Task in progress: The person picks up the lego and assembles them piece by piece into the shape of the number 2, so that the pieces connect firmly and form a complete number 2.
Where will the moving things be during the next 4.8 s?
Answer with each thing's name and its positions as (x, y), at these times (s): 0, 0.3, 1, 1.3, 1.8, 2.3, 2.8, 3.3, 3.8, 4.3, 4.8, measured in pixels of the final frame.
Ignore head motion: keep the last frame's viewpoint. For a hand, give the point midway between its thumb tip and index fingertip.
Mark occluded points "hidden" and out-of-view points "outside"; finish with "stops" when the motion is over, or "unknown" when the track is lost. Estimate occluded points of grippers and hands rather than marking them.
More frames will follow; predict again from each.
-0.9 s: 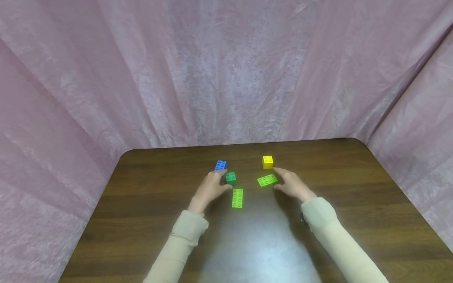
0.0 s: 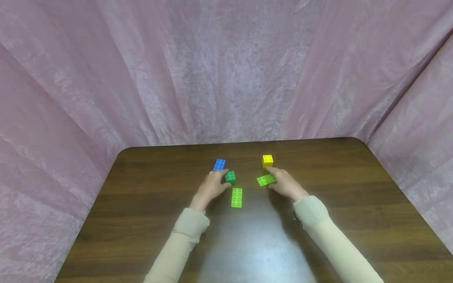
lime green long brick: (266, 180) (266, 180) (266, 180) (266, 180) (266, 180) (266, 180) (266, 180) (267, 182) (267, 181) (267, 186) (261, 207)
dark green square brick: (230, 177) (230, 177) (230, 177) (230, 177) (230, 177) (230, 177) (230, 177) (230, 177) (230, 177) (230, 180) (236, 193)
left hand: (228, 176) (228, 175) (228, 176) (228, 176) (227, 173) (226, 174) (227, 176) (228, 178) (227, 177) (228, 181) (233, 194)
right hand: (265, 176) (253, 181) (247, 185) (260, 178) (260, 179) (271, 176) (269, 176) (268, 178) (268, 180) (269, 185) (263, 204)

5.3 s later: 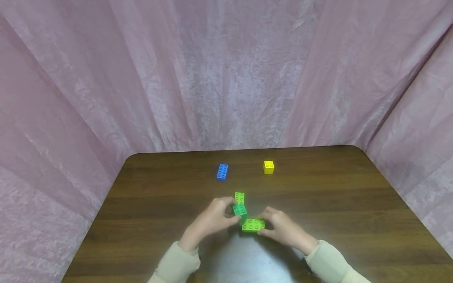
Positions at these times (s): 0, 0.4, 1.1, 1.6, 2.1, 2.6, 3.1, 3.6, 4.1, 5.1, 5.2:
dark green square brick: (240, 211) (242, 217) (242, 218) (242, 218) (244, 220) stops
left hand: (238, 212) (240, 218) (240, 220) (240, 219) (242, 222) stops

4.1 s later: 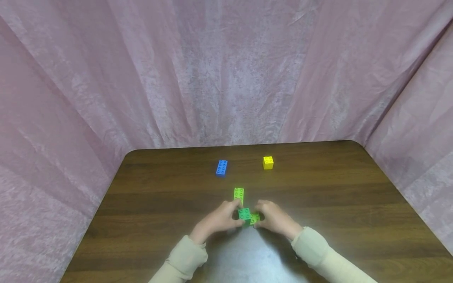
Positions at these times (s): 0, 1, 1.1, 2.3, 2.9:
left hand: (242, 217) (241, 219) (242, 218) (243, 218) (233, 190)

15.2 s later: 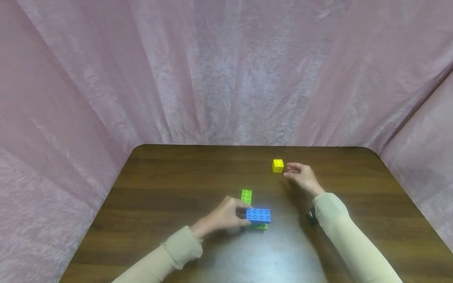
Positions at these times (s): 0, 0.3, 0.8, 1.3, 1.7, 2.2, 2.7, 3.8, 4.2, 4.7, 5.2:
yellow square brick: (277, 165) (277, 165) (277, 165) (277, 166) (278, 166) (278, 166) (275, 170) (271, 191) (269, 203) (268, 209) (266, 210)
right hand: (283, 168) (283, 164) (279, 163) (277, 164) (278, 164) (278, 165) (275, 169) (270, 189) (269, 200) (267, 207) (265, 208)

